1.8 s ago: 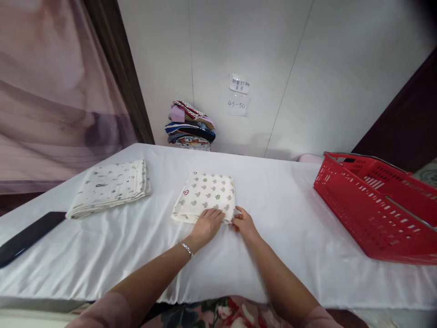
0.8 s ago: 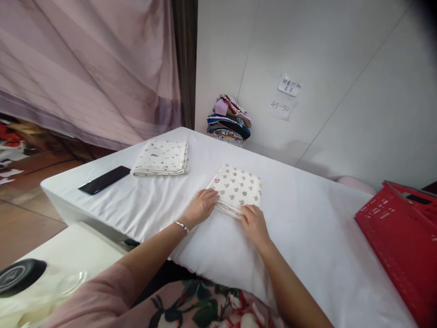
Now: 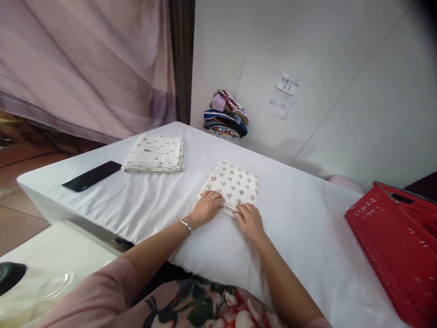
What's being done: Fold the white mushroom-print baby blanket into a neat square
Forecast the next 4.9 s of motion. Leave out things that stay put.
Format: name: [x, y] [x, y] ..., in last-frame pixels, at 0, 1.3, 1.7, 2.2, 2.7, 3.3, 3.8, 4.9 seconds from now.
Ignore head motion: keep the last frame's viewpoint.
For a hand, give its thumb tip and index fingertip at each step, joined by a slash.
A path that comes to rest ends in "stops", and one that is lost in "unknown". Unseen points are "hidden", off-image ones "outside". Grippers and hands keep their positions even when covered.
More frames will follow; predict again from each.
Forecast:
left hand: [223, 206]/[226, 202] [225, 207]/[227, 207] [226, 203]/[226, 207] [222, 206]/[226, 208] [223, 207]/[224, 209] [223, 204]/[222, 208] [221, 205]/[221, 207] [226, 202]/[227, 191]
right hand: [238, 212]/[236, 209] [238, 208]/[236, 210] [237, 208]/[235, 208] [236, 211]/[233, 207] [236, 211]/[231, 209] [235, 208]/[232, 211] [236, 210]/[233, 214] [234, 221]/[229, 217]

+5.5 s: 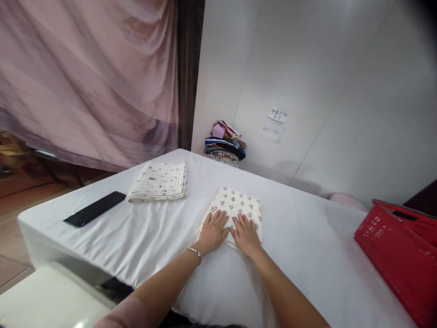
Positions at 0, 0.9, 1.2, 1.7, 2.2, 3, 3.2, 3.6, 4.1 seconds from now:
white mushroom-print baby blanket: [234, 214] [236, 217] [238, 218] [236, 225] [243, 228] [240, 229] stops
left hand: [228, 228]/[230, 218] [227, 215]/[223, 205] [227, 216]/[223, 205] [228, 214]/[228, 199] [229, 238]/[227, 223] [210, 257]/[218, 246] [209, 258]/[218, 250] [210, 248]/[212, 241] [213, 236]/[209, 242]
right hand: [232, 229]/[233, 218] [243, 210]/[247, 204] [248, 202]/[250, 195] [256, 213]/[261, 215] [268, 233]/[267, 231] [264, 260]/[260, 246] stops

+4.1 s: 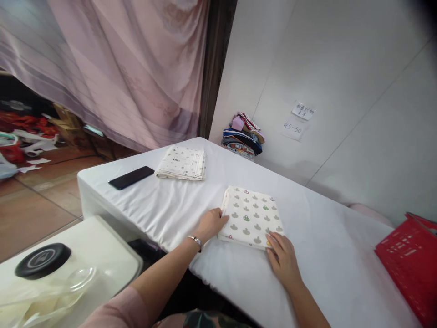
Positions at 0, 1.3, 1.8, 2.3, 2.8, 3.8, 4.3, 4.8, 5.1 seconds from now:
left hand: [226, 217]/[221, 221] [232, 223]/[223, 227] [224, 224]/[218, 232] [224, 218]/[221, 224] [227, 210]/[223, 215] stops
right hand: [269, 250]/[267, 236] [270, 248]/[269, 234] [269, 249]/[269, 234] [270, 249]/[270, 234] [269, 250]/[269, 235] [229, 198]/[233, 189] [224, 196]/[226, 188] [225, 198]/[228, 190] [230, 196]/[233, 187]

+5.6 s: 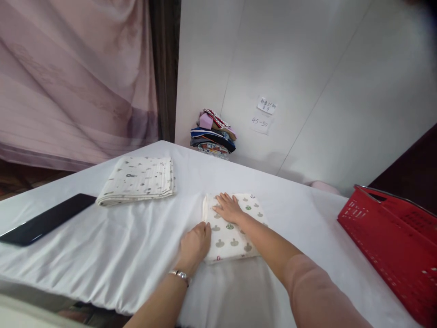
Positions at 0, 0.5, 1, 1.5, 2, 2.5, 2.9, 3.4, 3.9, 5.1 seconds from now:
white mushroom-print baby blanket: [234, 225] [234, 225] [234, 225] [234, 225] [238, 224] [237, 223] [237, 224] [237, 224] [235, 224] [246, 218]
left hand: [208, 226]/[206, 234] [208, 225]/[206, 235] [208, 225]/[206, 235] [208, 225]/[205, 235] [213, 219]/[206, 227] [209, 212]/[206, 217] [212, 206]/[207, 212] [211, 202]/[207, 207] [212, 200]/[207, 205] [223, 231]/[212, 223]
right hand: [213, 207]/[216, 196] [225, 204]/[229, 194] [235, 206]/[238, 197] [240, 223]/[240, 211] [262, 216]/[262, 210] [264, 218]/[263, 212] [266, 218]/[264, 213] [266, 218]/[263, 214] [255, 211]/[256, 209] [241, 247]/[236, 233]

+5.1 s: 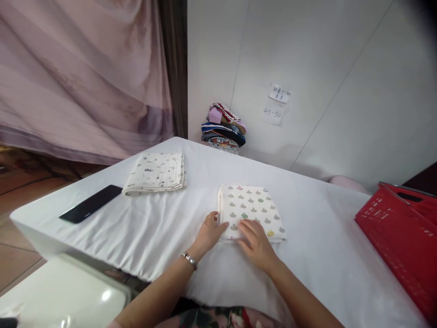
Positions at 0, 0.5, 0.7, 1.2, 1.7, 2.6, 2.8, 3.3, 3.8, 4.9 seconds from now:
left hand: [226, 223]/[217, 215] [219, 228]/[217, 222] [219, 232]/[218, 222] [217, 235]/[222, 231] [221, 237]/[224, 235] [220, 236]/[225, 240] [217, 231]/[221, 237] [222, 233]/[218, 237] [223, 235]/[215, 239] [217, 237]/[217, 241]
right hand: [241, 239]/[237, 225] [227, 238]/[224, 226] [227, 236]/[224, 226] [228, 239]/[223, 226] [228, 230]/[224, 232] [227, 232]/[223, 235] [229, 232]/[226, 237] [229, 234]/[228, 240] [229, 239]/[222, 236] [230, 241]/[223, 232]

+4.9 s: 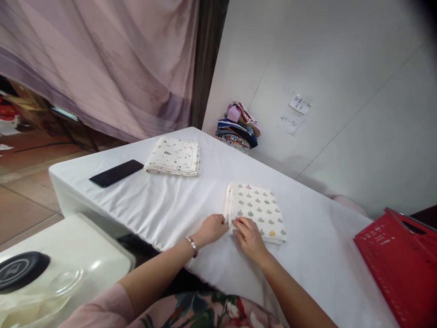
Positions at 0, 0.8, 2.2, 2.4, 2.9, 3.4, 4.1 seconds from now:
left hand: [225, 225]/[224, 228] [227, 215]/[227, 220] [232, 200]/[229, 203] [231, 199]/[228, 202] [232, 198]/[229, 202] [228, 223]/[227, 222] [227, 224]/[226, 226]
right hand: [237, 230]/[231, 221] [238, 221]/[232, 214] [237, 208]/[231, 202] [238, 209]/[232, 203] [237, 206]/[233, 208] [236, 214]/[229, 214] [233, 213]/[226, 212]

